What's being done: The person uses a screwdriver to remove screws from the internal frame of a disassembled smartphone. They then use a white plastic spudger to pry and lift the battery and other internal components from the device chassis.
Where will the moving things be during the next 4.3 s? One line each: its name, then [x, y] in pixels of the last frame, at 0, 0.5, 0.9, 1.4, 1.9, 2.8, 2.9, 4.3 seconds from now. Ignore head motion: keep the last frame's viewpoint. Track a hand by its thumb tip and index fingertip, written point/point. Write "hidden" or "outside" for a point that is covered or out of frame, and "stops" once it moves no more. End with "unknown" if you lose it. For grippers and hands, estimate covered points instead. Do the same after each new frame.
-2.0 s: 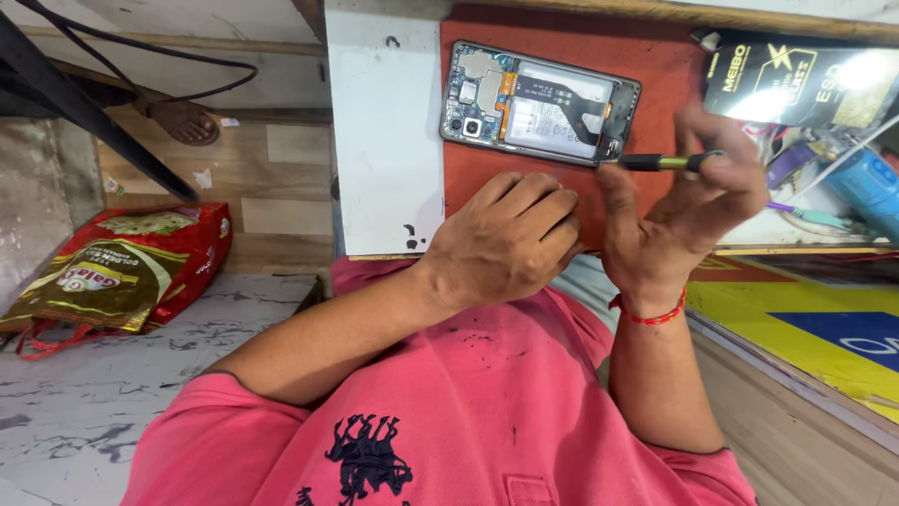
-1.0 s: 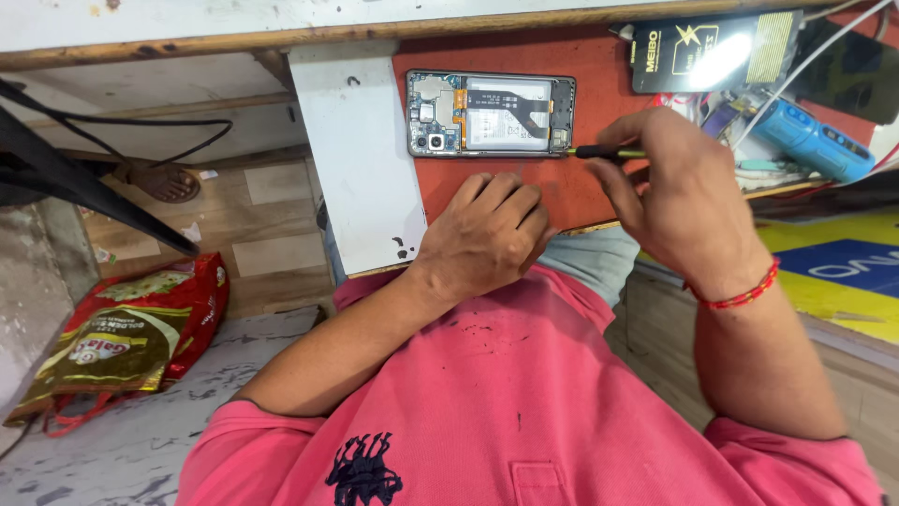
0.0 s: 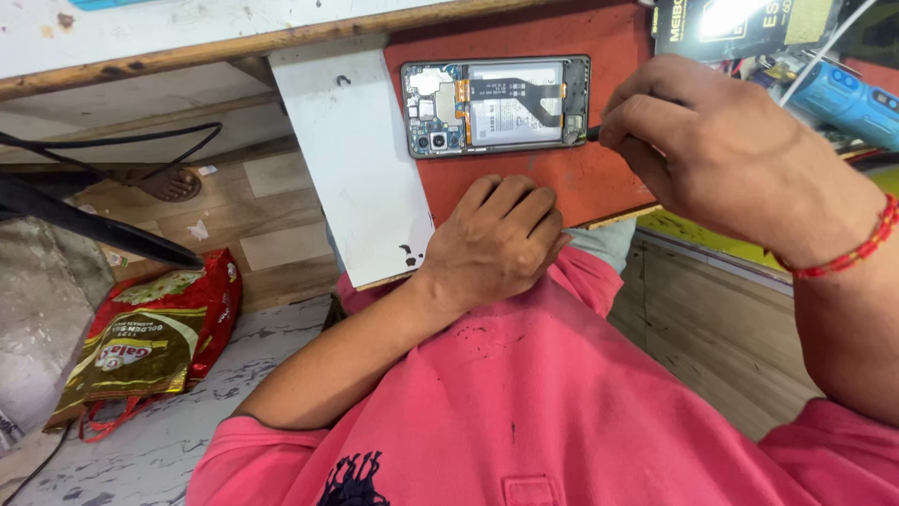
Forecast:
black and gold screwdriver: [597, 134] [619, 118] [617, 126] [613, 134] [608, 134] [659, 148] [652, 149] [643, 139]
black phone speaker cover: [575, 100] [575, 100] [575, 100] [575, 100] [575, 100] [584, 114] [581, 114] [576, 120]
left hand: [565, 240]/[548, 222] [562, 232]/[550, 217] [568, 238]/[551, 225] [571, 238]/[555, 221] [567, 235]/[555, 220] [554, 163]/[561, 140] [549, 159]/[560, 142] outside
right hand: [619, 146]/[623, 128] [615, 140]/[630, 117] [611, 148]/[611, 126] [603, 143]/[614, 113] [595, 148]/[600, 125] [642, 152]/[676, 146] [642, 157]/[679, 149] [634, 151]/[659, 158]

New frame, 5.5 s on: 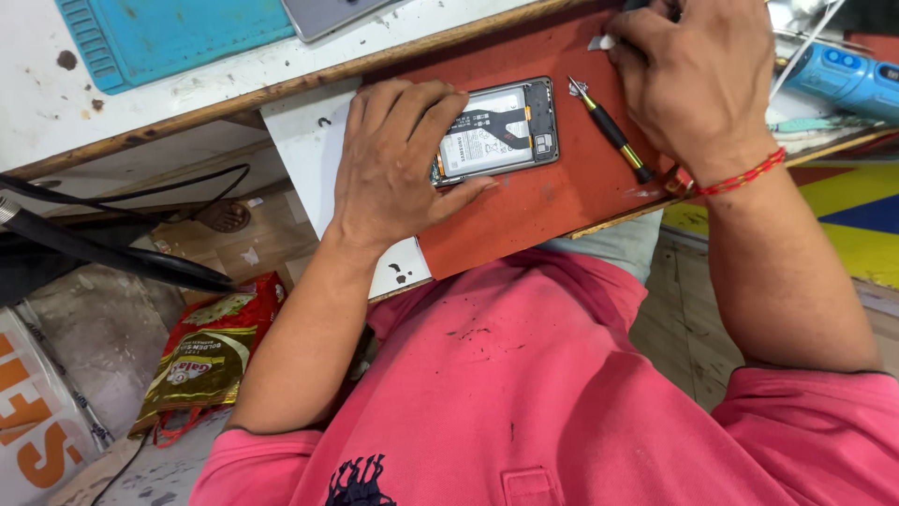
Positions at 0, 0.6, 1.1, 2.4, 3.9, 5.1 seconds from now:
opened smartphone: [464, 136] [469, 143] [469, 142] [481, 116] [488, 163] [386, 61]
white-handled pry blade: hidden [707, 50] [677, 88] [654, 62] [647, 75] [674, 150]
black screen protector package: [639, 7] [683, 59] [720, 16] stops
black phone speaker cover: [542, 121] [547, 132] [548, 135] [446, 32] [499, 79] [484, 138]
left hand: [491, 185]/[458, 95] [489, 193]/[468, 108] [493, 193]/[469, 107] [478, 71]/[475, 41] [504, 118]/[498, 74] [336, 47]/[469, 21]
right hand: [626, 49]/[623, 30] [813, 14]/[804, 56] [621, 85]/[619, 67] [573, 31]/[597, 12] [570, 67]/[584, 41] [603, 143]/[603, 128]

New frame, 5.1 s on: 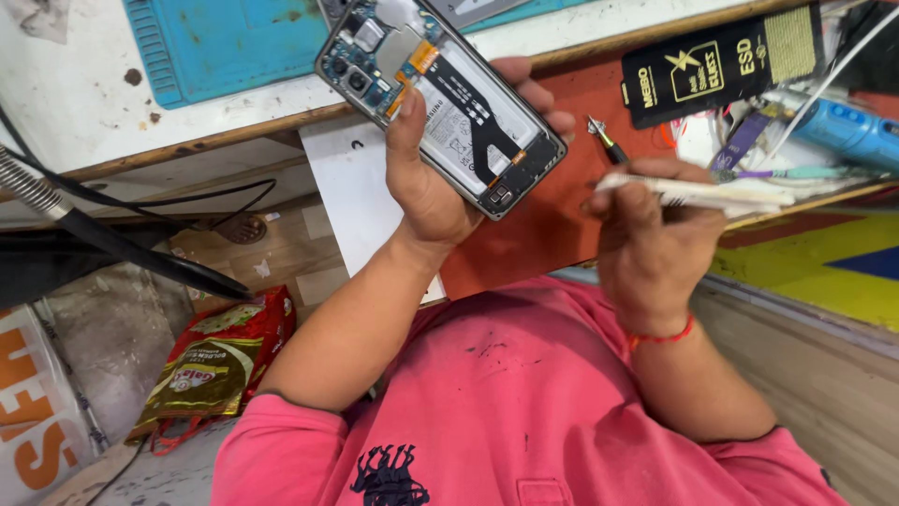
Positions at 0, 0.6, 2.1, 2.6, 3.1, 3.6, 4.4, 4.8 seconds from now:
opened smartphone: [442, 107] [479, 120] [491, 120] [483, 122] [485, 122] [481, 124] [493, 131] [501, 138]
white-handled pry blade: [694, 194] [708, 200] [711, 226] [698, 229] [666, 242] [683, 229] [686, 162] [711, 176]
black phone speaker cover: [523, 176] [551, 193] [558, 202] [551, 203] [542, 202] [541, 201] [549, 212] [552, 215]
left hand: [402, 94]/[516, 76] [451, 107]/[547, 102] [460, 102]/[555, 105] [458, 104]/[534, 101] [491, 127]/[545, 112] [489, 125]/[542, 113] [506, 137]/[561, 130] [527, 159]/[569, 139]
right hand: [629, 185]/[629, 171] [656, 180]/[663, 164] [635, 186]/[673, 180] [616, 183]/[656, 187] [592, 177]/[627, 184] [592, 175]/[627, 183] [614, 174]/[630, 172] [624, 180]/[624, 169]

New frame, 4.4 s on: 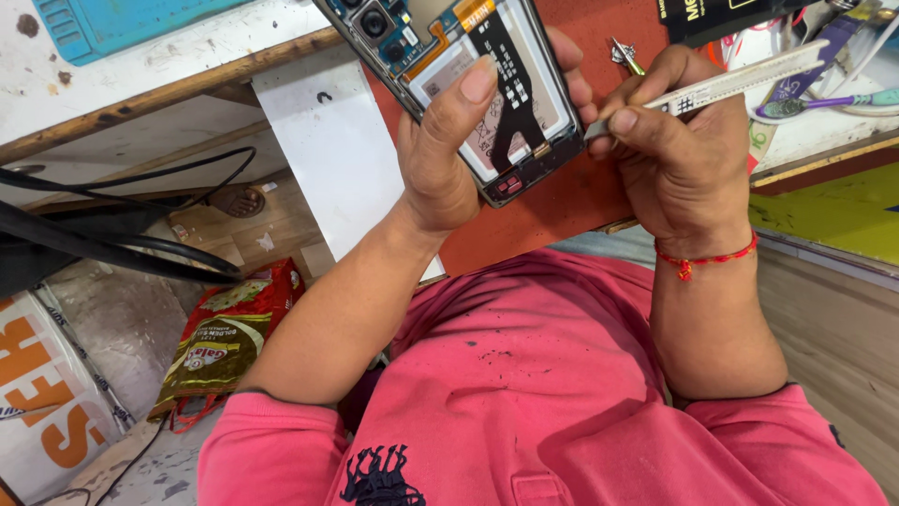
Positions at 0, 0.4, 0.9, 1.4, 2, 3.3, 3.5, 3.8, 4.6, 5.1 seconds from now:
opened smartphone: [461, 70] [472, 78] [465, 82] [485, 94] [482, 96] [550, 111] [544, 127] [578, 163] [484, 51] [434, 63]
white-handled pry blade: [714, 90] [745, 106] [653, 254] [684, 212] [706, 230] [764, 146] [788, 125] [758, 126] [636, 158] [857, 138]
black phone speaker cover: [537, 167] [541, 171] [544, 157] [545, 178] [545, 191] [502, 227] [495, 241] [484, 249] [370, 20] [357, 18]
left hand: [474, 75]/[548, 61] [503, 102]/[559, 73] [497, 129]/[546, 62] [505, 159]/[568, 90] [479, 145]/[578, 96] [476, 50]/[606, 134] [489, 65]/[597, 149] [541, 114]/[607, 192] outside outside
right hand: [623, 114]/[643, 110] [634, 120]/[634, 106] [588, 159]/[595, 110] [584, 167]/[604, 166] [589, 180]/[606, 172] [651, 144]/[649, 123] [709, 115]/[682, 112] [723, 141]/[690, 158] [622, 116]/[575, 107] [738, 84]/[752, 78]

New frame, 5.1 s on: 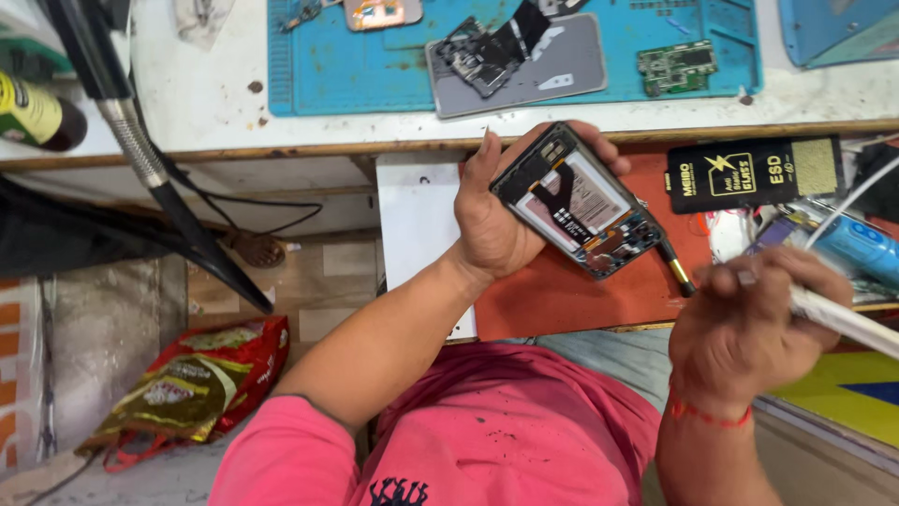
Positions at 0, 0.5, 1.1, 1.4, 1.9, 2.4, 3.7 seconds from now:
opened smartphone: [576, 201] [579, 209] [585, 212] [585, 210] [587, 215] [590, 219] [581, 229]
white-handled pry blade: [836, 318] [710, 210] [712, 223] [706, 224] [715, 216] [724, 175] [629, 354]
black phone speaker cover: [534, 162] [554, 167] [566, 174] [566, 172] [569, 180] [571, 174] [600, 297]
left hand: [479, 128]/[586, 142] [497, 124]/[592, 141] [508, 131]/[605, 148] [505, 131]/[605, 151] [514, 144]/[604, 157] [527, 139]/[605, 153] [535, 156]/[591, 172]
right hand: [762, 267]/[770, 265] [634, 174]/[672, 167] [633, 175]/[681, 176] [629, 177]/[676, 177] [624, 176]/[673, 177] [630, 165]/[668, 163] [588, 329]/[619, 278]

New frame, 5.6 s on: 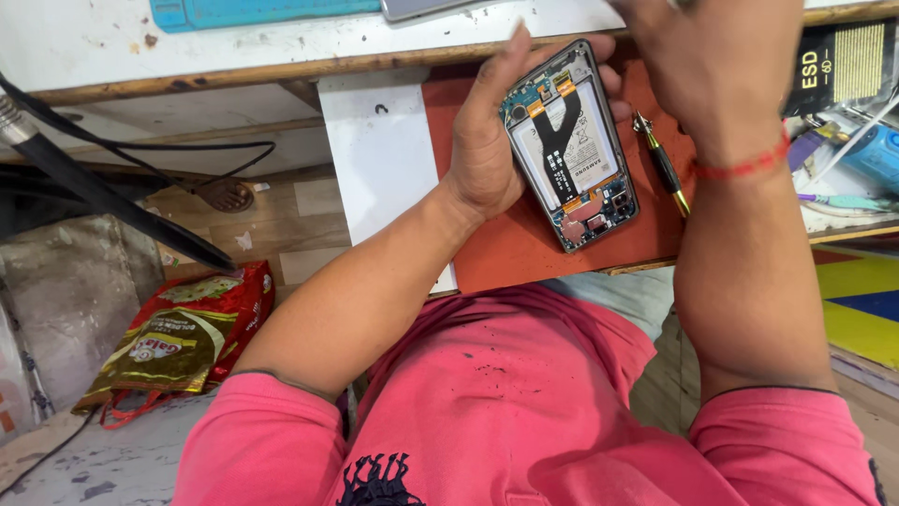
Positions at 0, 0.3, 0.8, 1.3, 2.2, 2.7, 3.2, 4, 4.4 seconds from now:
opened smartphone: [569, 146] [591, 138] [703, 161] [655, 183] [633, 164] [645, 168] [644, 168] [651, 179] [651, 177]
white-handled pry blade: hidden [765, 232] [885, 147] [823, 188] [704, 318] [703, 335] [653, 342] [637, 330] [630, 329]
left hand: [510, 37]/[602, 57] [519, 61]/[595, 57] [585, 97]/[665, 122] [623, 142]/[678, 185] [604, 109]/[665, 142] [615, 105]/[682, 149] [608, 127]/[672, 159] [618, 153]/[670, 172] [624, 149]/[673, 174]

